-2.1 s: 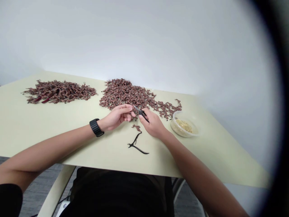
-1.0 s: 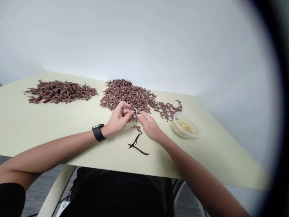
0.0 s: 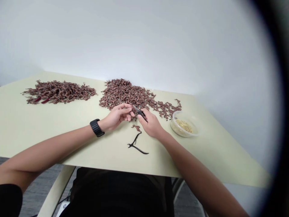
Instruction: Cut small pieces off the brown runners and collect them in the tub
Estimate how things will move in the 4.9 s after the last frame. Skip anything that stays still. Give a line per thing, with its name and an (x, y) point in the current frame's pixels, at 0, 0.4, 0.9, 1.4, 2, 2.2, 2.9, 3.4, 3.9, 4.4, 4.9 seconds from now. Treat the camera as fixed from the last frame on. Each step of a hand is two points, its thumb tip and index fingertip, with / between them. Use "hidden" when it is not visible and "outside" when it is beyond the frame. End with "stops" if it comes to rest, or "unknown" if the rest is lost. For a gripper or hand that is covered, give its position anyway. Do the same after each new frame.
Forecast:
left hand: (132, 109)/(132, 108) (132, 109)/(133, 109) (135, 113)/(131, 108) (128, 114)/(133, 111) (133, 109)/(133, 109) (133, 109)/(134, 109) (133, 110)/(133, 108) (129, 107)/(130, 107) (129, 117)/(130, 111) (129, 117)/(130, 109) (129, 106)/(132, 106)

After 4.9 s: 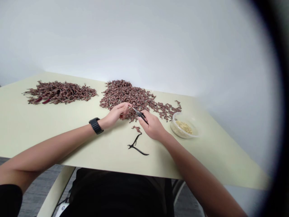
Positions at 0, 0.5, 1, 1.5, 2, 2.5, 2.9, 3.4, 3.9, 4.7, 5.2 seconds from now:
left hand: (130, 107)/(133, 107) (129, 111)/(134, 108) (132, 110)/(136, 114) (132, 110)/(136, 117) (128, 111)/(132, 107) (129, 112)/(133, 107) (131, 110)/(133, 107) (132, 110)/(135, 115) (132, 111)/(135, 114) (132, 111)/(136, 113) (128, 111)/(132, 108)
right hand: (140, 118)/(141, 119) (138, 116)/(138, 122) (139, 117)/(140, 118) (139, 119)/(139, 118) (139, 114)/(136, 123) (139, 114)/(137, 122) (142, 112)/(139, 120) (139, 119)/(139, 119) (139, 118)/(139, 120) (139, 119)/(139, 120) (139, 115)/(137, 124)

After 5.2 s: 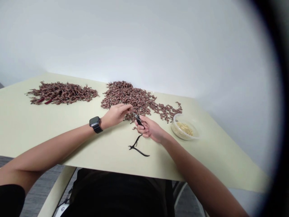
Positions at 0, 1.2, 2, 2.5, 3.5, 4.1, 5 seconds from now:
black-handled pliers with silver jaws: (138, 119) (140, 116) (141, 112) (155, 116) (153, 120) (162, 121) (162, 121)
small brown beaded strand: (132, 112) (133, 114) (131, 112) (92, 92) hidden hidden hidden
left hand: (129, 112)/(133, 109) (134, 112)/(136, 116) (132, 108)/(132, 109) (98, 94)/(92, 91) (126, 112)/(128, 112) (122, 104)/(122, 105) (123, 101)/(124, 106)
right hand: (140, 116)/(137, 125) (139, 119)/(139, 120) (142, 115)/(141, 119) (151, 117)/(155, 117) (142, 122)/(154, 113) (181, 127)/(182, 127) (173, 104)/(171, 105)

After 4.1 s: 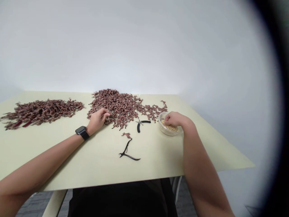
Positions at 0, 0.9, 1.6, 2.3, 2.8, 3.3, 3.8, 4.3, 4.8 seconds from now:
small brown beaded strand: hidden (108, 115) (125, 127) (125, 128) (125, 128) (124, 127) (120, 120) (122, 126) (123, 126)
left hand: (109, 113)/(110, 114) (108, 110)/(111, 115) (123, 128)/(125, 125) (122, 127)/(122, 127) (123, 127)/(122, 126) (122, 128)/(122, 128) (119, 124)/(124, 115) (126, 127)/(125, 127) (128, 129)/(125, 128)
right hand: (168, 125)/(169, 125) (153, 106)/(153, 107) (124, 125)/(127, 127) (123, 124)/(127, 126) (123, 124)/(127, 126) (124, 124)/(125, 126) (128, 122)/(128, 123) (125, 124)/(126, 126) (125, 125)/(126, 126)

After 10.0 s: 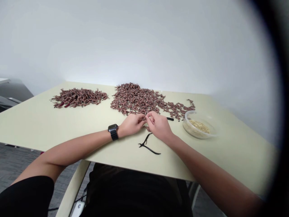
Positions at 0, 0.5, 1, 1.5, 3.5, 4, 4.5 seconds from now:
left hand: (144, 121)/(145, 123) (146, 120)/(147, 121) (146, 120)/(147, 121) (144, 120)/(144, 120) (145, 115)/(143, 116) stops

